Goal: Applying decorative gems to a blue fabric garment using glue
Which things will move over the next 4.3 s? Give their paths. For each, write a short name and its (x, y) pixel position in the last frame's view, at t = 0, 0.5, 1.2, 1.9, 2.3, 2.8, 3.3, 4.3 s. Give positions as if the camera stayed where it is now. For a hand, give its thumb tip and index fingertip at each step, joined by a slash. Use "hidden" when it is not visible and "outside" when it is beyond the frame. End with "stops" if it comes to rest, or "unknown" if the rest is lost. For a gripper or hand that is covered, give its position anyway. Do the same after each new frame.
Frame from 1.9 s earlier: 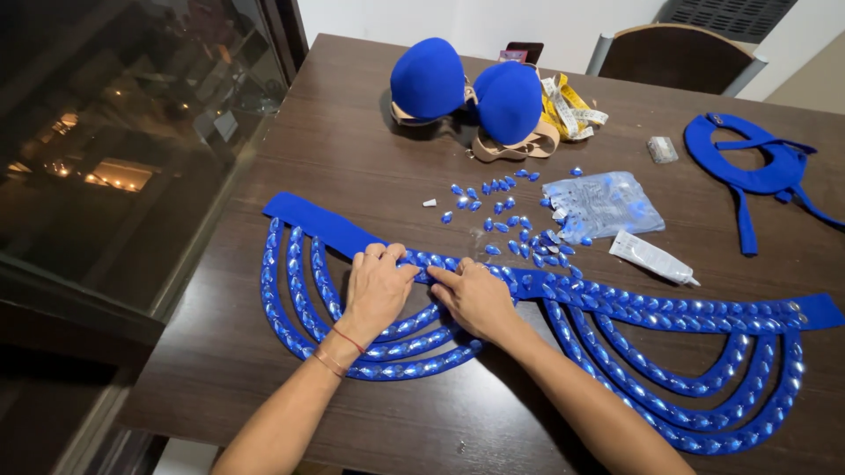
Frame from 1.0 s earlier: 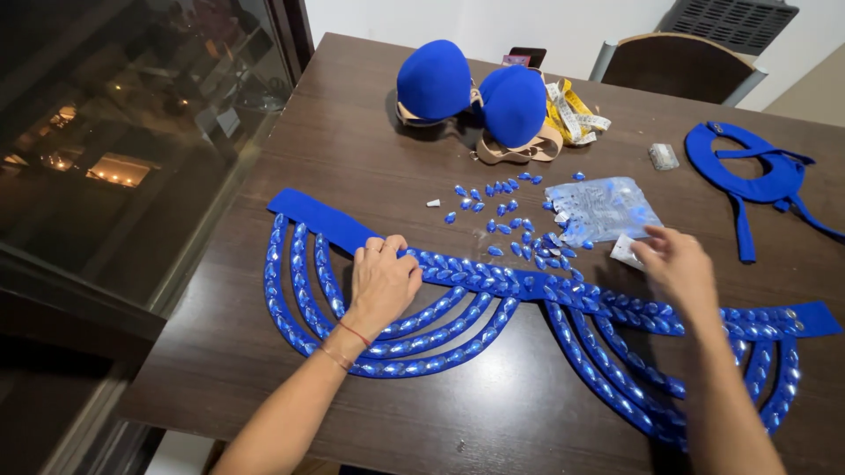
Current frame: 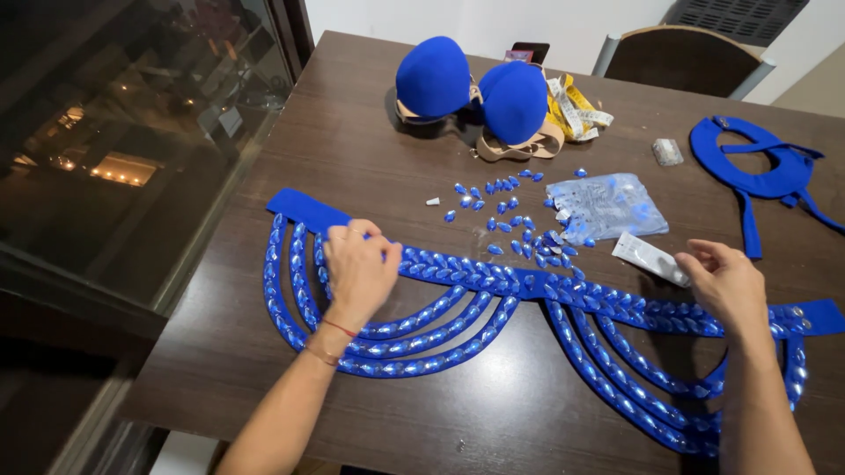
B-7000 glue tube: (655, 260) (651, 256) outside outside outside (584, 435) (585, 438) (668, 374)
blue teardrop gem: hidden hidden hidden hidden hidden (510, 430) (509, 420) (524, 352)
left hand: (396, 247)/(388, 255) (374, 237)/(362, 233) (538, 184)/(537, 188) (537, 176)/(538, 179) (548, 228)/(564, 225) (517, 438)/(507, 428) (512, 431)/(510, 413) (529, 365)/(518, 344)
right hand: (675, 259)/(686, 248) (658, 280)/(660, 245) (806, 317)/(806, 310) outside outside (569, 408)/(552, 401) (560, 412)/(538, 404) (715, 309)/(658, 335)

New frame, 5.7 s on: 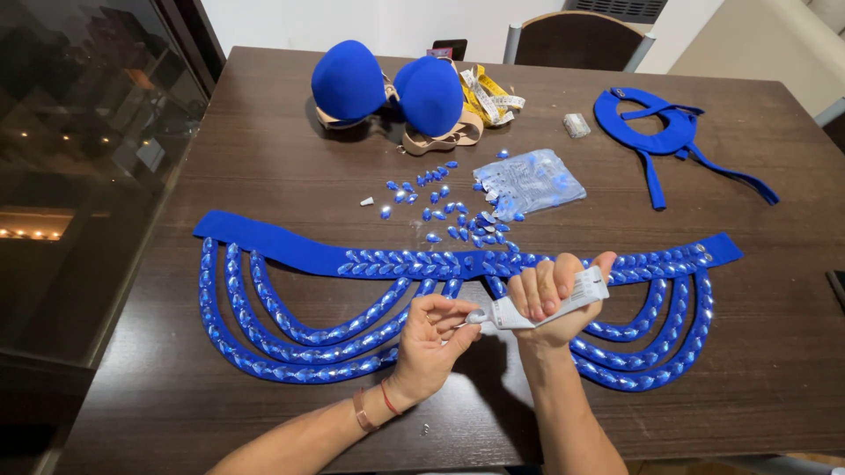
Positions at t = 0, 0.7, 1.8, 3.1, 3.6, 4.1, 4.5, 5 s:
B-7000 glue tube: (547, 302) (550, 299) (572, 223) (581, 222) stops
blue jeweled belt with loops: (471, 264) (471, 264) (471, 264) (570, 276) (562, 279) stops
blue teardrop gem: (475, 317) (473, 318) (353, 304) hidden (434, 286) hidden hidden hidden
left hand: (477, 333)/(451, 308) (475, 332)/(449, 310) (358, 309)/(343, 301) (400, 300)/(403, 294) (428, 293)/(435, 287) (427, 297)/(437, 275) (428, 299)/(445, 268) (428, 299)/(444, 270)
right hand: (611, 255)/(563, 299) (618, 256)/(568, 299) (543, 224)/(561, 218) (593, 308)/(584, 274) (582, 316)/(583, 265) (572, 321)/(578, 271) (543, 330)/(547, 280) (438, 340)/(437, 299)

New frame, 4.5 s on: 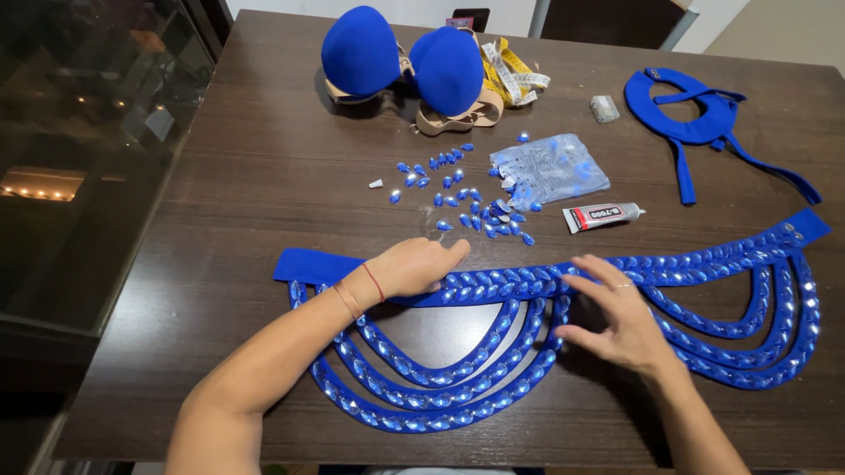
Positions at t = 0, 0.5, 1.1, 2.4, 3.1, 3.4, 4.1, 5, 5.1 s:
blue teardrop gem: hidden hidden hidden (495, 206) (468, 218) (445, 231) hidden hidden hidden
left hand: (434, 289)/(453, 258) (434, 289)/(452, 260) (424, 284)/(429, 266) (428, 261)/(432, 225) (476, 225)/(470, 207) (452, 244)/(446, 227) (432, 322)/(432, 301) stops
right hand: (553, 329)/(561, 277) (442, 334)/(443, 291) (442, 333)/(443, 290) (501, 211)/(497, 201) (478, 225)/(470, 204) (545, 219)/(530, 194) (448, 306)/(445, 277) (446, 276)/(457, 271) (446, 275)/(458, 273)

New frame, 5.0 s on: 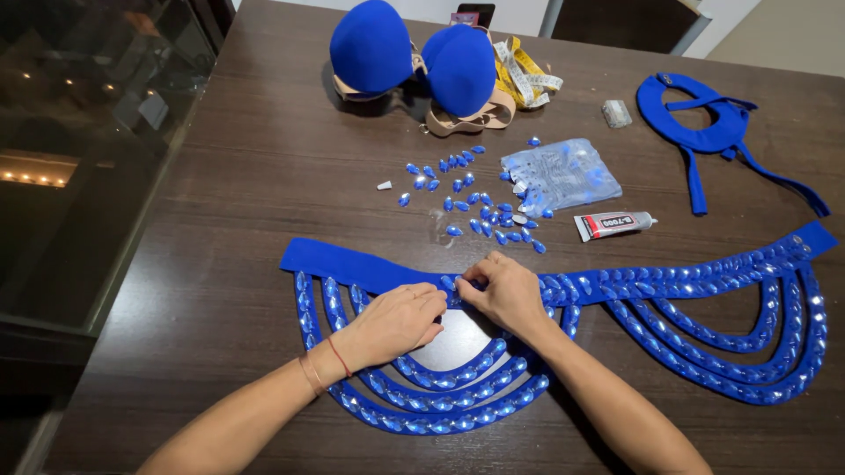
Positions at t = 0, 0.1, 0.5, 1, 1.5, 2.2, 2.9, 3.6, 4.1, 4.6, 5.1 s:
B-7000 glue tube: (614, 224) (614, 224) (614, 224) (614, 224) (614, 224) (614, 224) (614, 224) (614, 224) (612, 228) (631, 221) (558, 327)
left hand: (441, 326)/(439, 308) (441, 326)/(439, 308) (440, 326)/(438, 308) (440, 325)/(437, 309) (440, 326)/(437, 309) (440, 326)/(440, 309) (437, 327)/(431, 314) (436, 326)/(434, 310) (435, 325)/(434, 310) (449, 311)/(447, 295) (475, 330)/(471, 308)
right hand: (458, 285)/(469, 280) (457, 284)/(470, 281) (458, 281)/(471, 282) (499, 245)/(496, 252) (467, 285)/(470, 279) (447, 286)/(454, 281) (528, 252)/(527, 247) (476, 283)/(483, 283) (609, 228)/(605, 200) (602, 222)/(613, 208) (508, 318)/(523, 298)

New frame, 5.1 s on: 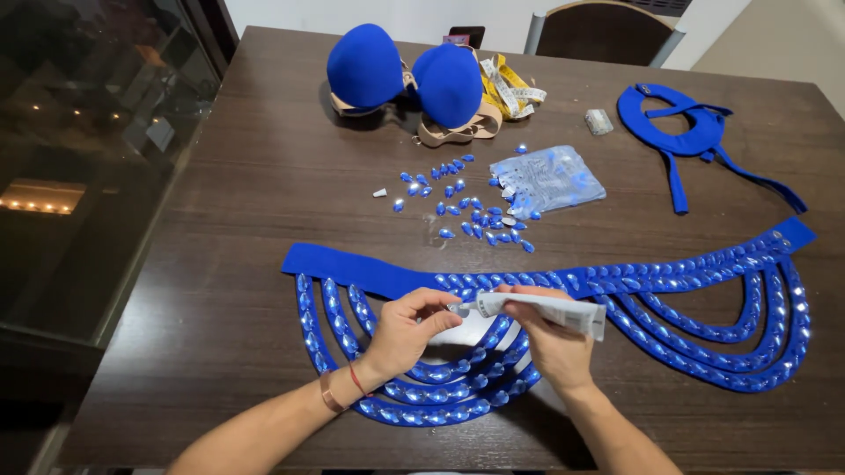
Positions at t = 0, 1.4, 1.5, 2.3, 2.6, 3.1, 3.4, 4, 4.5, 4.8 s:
B-7000 glue tube: (541, 311) (534, 334) (537, 333) (618, 228) stops
blue teardrop gem: (457, 309) (458, 313) (459, 311) (428, 272) (434, 277) (435, 285) (435, 289) stops
left hand: (465, 318)/(462, 298) (462, 324)/(460, 309) (461, 323)/(460, 308) (433, 276)/(428, 265) (439, 286)/(434, 272) (443, 296)/(426, 300) (441, 302)/(427, 300) (435, 303)/(425, 297) stops
right hand: (495, 306)/(509, 286) (507, 317)/(507, 309) (512, 316)/(509, 310) (610, 230)/(680, 208) (587, 231)/(654, 192) (557, 254)/(618, 206) (509, 280)/(548, 224) (446, 323)/(448, 294) (454, 320)/(459, 280) (444, 330)/(446, 288)

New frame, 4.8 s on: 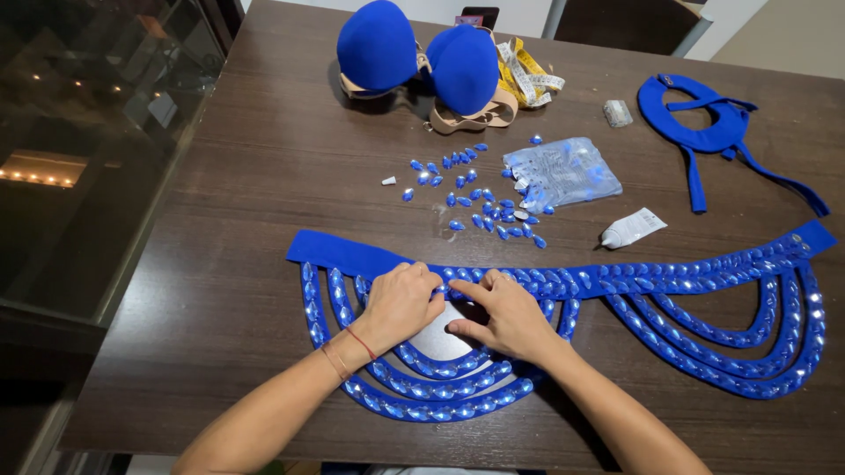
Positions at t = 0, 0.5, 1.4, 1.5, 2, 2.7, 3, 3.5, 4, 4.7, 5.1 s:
B-7000 glue tube: (631, 228) (631, 228) (631, 228) (631, 228) (631, 228) (631, 228) (628, 227) (650, 188) (575, 210) (558, 234) (558, 237)
blue teardrop gem: hidden hidden (512, 213) (513, 211) (479, 335) (470, 342) (427, 279) (423, 265) (490, 256) stops
left hand: (439, 295)/(433, 290) (435, 290)/(433, 288) (399, 262)/(391, 256) (401, 259)/(394, 256) (478, 347)/(485, 335) (468, 352)/(474, 342) (431, 284)/(431, 272) (424, 272)/(424, 259) (492, 265)/(493, 248) stops
right hand: (449, 327)/(452, 284) (453, 327)/(452, 278) (511, 220)/(514, 214) (512, 215)/(514, 211) (491, 348)/(489, 339) (552, 290)/(570, 261) (597, 212)/(655, 216) (622, 210)/(635, 180) (642, 163)/(595, 193) (637, 185)/(581, 223) (640, 187)/(579, 225)

